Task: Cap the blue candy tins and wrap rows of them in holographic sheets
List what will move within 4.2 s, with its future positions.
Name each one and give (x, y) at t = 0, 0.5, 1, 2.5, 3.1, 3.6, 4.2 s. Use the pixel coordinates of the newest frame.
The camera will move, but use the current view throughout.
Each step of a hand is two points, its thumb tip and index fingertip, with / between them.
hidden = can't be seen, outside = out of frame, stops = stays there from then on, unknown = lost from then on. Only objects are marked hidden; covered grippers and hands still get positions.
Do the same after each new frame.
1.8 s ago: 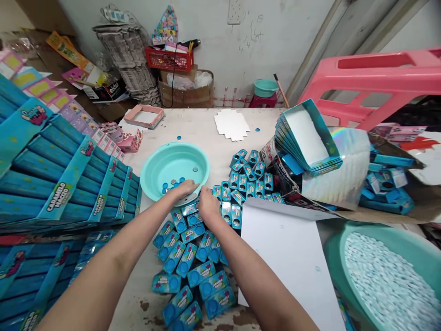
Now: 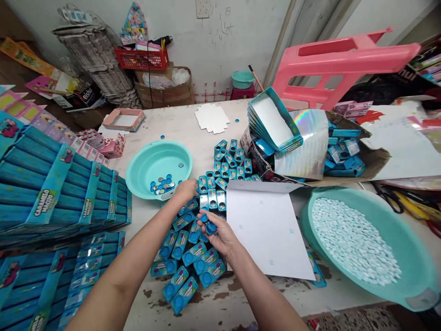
handful of blue round caps: (208, 224) (213, 218) (242, 287) (281, 302) (286, 305) (266, 329) (245, 312)
left hand: (195, 194)/(196, 188) (196, 194)/(195, 187) (196, 197)/(194, 193) (256, 314)/(258, 309) (270, 288)/(268, 283) (270, 319)/(272, 313) (195, 198)/(196, 196)
right hand: (206, 213)/(202, 210) (213, 206)/(209, 209) (227, 285)/(225, 281) (288, 288)/(281, 283) (296, 291)/(294, 301) (261, 300)/(257, 299) (240, 290)/(235, 298)

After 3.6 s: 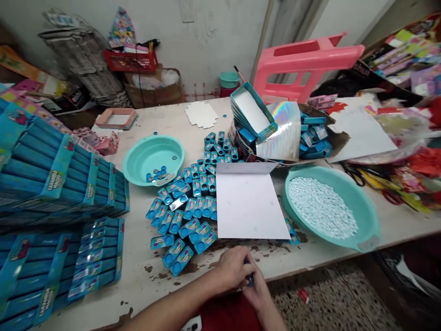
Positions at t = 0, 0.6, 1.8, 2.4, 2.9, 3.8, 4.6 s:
handful of blue round caps: (250, 279) (232, 264) (213, 214) (226, 211) (227, 206) (228, 210) (253, 237)
left hand: (252, 266)/(254, 264) (188, 181)/(188, 180) (213, 207)/(215, 207) (202, 164)/(199, 164) (211, 167)/(209, 164) (207, 185)/(205, 178) (214, 188)/(213, 183)
right hand: (246, 257)/(243, 259) (227, 249)/(224, 258) (211, 199)/(206, 211) (221, 200)/(216, 203) (225, 194)/(219, 195) (222, 201)/(226, 205) (249, 221)/(244, 226)

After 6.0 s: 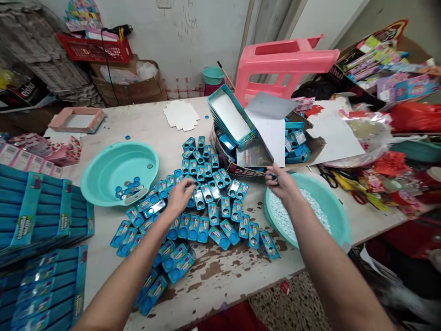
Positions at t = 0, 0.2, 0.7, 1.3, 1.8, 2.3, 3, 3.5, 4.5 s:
handful of blue round caps: hidden (233, 218) (223, 246) (228, 236) (219, 246) hidden hidden hidden hidden
handful of blue round caps: hidden hidden hidden hidden hidden hidden hidden (134, 189) (167, 234)
left hand: (197, 185)/(198, 182) (208, 212)/(212, 206) (196, 208)/(198, 210) (201, 203)/(201, 196) (217, 237)/(219, 238) (217, 216)/(218, 211) (141, 181)/(136, 180) (141, 187)/(137, 188) (171, 234)/(172, 226)

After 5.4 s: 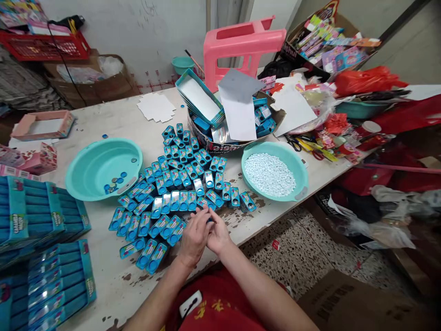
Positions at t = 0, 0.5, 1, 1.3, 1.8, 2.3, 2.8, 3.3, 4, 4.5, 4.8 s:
handful of blue round caps: (209, 219) (226, 209) (245, 215) (249, 199) (251, 208) (256, 212) (260, 210) (264, 220) (270, 216) (268, 221) (265, 220)
left hand: (209, 224)/(212, 214) (219, 204)/(221, 197) (218, 185)/(219, 184) (219, 184)/(216, 174) (242, 207)/(253, 205) (226, 191)/(226, 189) (229, 192)/(227, 184) (260, 213)/(256, 216) (236, 197)/(232, 189) (270, 220)/(268, 218) (264, 209)/(266, 211)
right hand: (209, 207)/(203, 205) (222, 197)/(219, 195) (236, 209)/(234, 207) (245, 191)/(239, 192) (242, 199)/(241, 201) (251, 204)/(246, 204) (257, 199)/(249, 199) (258, 209)/(244, 207) (265, 207)/(257, 204) (263, 208)/(263, 210) (260, 212)/(262, 212)

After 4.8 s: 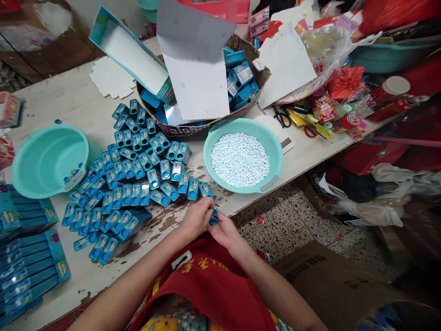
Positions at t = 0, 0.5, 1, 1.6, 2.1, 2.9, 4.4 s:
handful of blue round caps: (214, 218) (223, 210) (210, 209) (183, 185) (182, 173) (184, 172) (187, 174)
left hand: (210, 209)/(214, 211) (209, 193)/(209, 186) (209, 198)/(213, 199) (177, 177)/(182, 177) (171, 156)/(168, 150) (176, 161)/(183, 158) (184, 163)/(187, 158)
right hand: (212, 209)/(213, 209) (225, 202)/(221, 203) (209, 203)/(205, 194) (176, 176)/(176, 178) (178, 165)/(176, 164) (182, 161)/(177, 159) (189, 155)/(179, 157)

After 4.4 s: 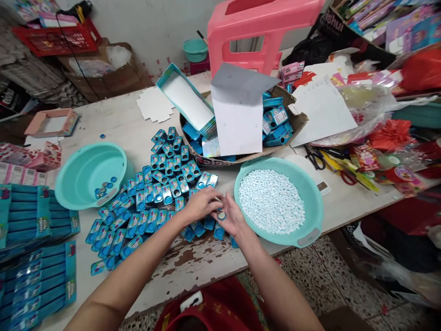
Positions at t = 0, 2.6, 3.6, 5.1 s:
handful of blue round caps: hidden hidden (150, 195) (199, 196)
right hand: (225, 193)/(215, 193) (140, 204)/(149, 202) (150, 185)/(148, 187) (198, 189)/(198, 188)

